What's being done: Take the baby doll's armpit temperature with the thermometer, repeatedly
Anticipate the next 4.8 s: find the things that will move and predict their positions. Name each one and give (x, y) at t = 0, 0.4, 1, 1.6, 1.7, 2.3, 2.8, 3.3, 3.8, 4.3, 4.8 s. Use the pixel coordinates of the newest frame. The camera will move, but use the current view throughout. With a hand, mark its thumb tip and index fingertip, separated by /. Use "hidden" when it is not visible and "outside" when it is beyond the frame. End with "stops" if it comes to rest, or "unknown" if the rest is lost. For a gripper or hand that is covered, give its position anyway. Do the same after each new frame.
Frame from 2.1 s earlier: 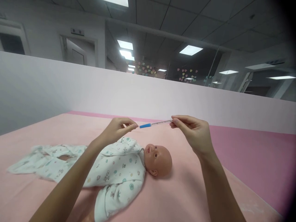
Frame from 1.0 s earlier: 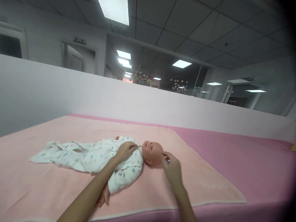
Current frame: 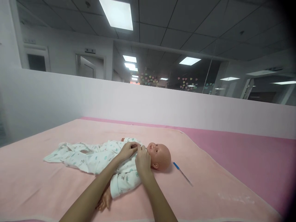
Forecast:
left hand: (139, 148)/(142, 146) (138, 148)/(142, 147) (138, 150)/(143, 148) (138, 149)/(141, 149) (138, 149)/(141, 149) (138, 152)/(140, 151) stops

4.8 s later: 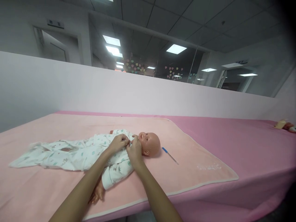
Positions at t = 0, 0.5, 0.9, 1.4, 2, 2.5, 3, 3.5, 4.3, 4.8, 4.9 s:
left hand: (128, 141)/(130, 143) (125, 141)/(129, 141) (119, 142)/(123, 139) (117, 139)/(120, 137) (116, 140)/(120, 139) (116, 140)/(120, 139) (116, 140)/(121, 138) (116, 144)/(120, 136) (117, 145)/(119, 143) stops
right hand: (131, 143)/(131, 137) (131, 142)/(130, 134) (128, 143)/(124, 141) (122, 144)/(117, 144) (120, 145)/(117, 142) (120, 145)/(118, 143) (120, 143)/(119, 143) (120, 143)/(120, 142) stops

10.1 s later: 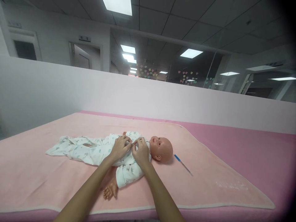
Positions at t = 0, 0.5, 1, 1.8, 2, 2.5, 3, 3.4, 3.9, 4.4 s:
left hand: (130, 143)/(132, 144) (129, 141)/(128, 145) (121, 137)/(116, 147) (120, 137)/(118, 146) (119, 140)/(120, 144) (119, 142)/(122, 140) (120, 143)/(122, 143) (120, 142)/(122, 142) (121, 140)/(122, 143) (122, 145)/(122, 144)
right hand: (135, 144)/(134, 144) (133, 144)/(133, 144) (133, 143)/(133, 144) (121, 145)/(121, 145) stops

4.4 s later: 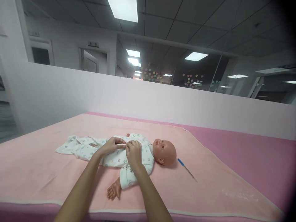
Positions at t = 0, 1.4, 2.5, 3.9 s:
left hand: (126, 146)/(127, 145) (125, 147)/(126, 146) (127, 146)/(126, 148) (123, 139)/(120, 144)

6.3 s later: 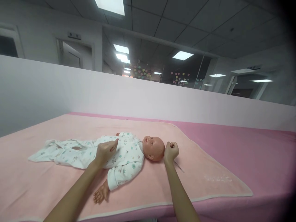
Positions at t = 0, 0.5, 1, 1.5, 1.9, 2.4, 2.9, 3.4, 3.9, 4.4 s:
glass thermometer with blue end: (176, 163) (176, 163) (176, 163) (176, 163) (176, 163) (174, 161) (145, 126) (128, 131) (130, 132) (134, 120)
left hand: (117, 143)/(108, 152) (116, 144)/(110, 152) (132, 137)/(129, 142) (134, 143)/(136, 145) (134, 142)/(136, 142) (120, 134)/(124, 132) (120, 136)/(119, 128) (118, 136)/(120, 130) (119, 137)/(121, 132) (118, 136)/(115, 130)

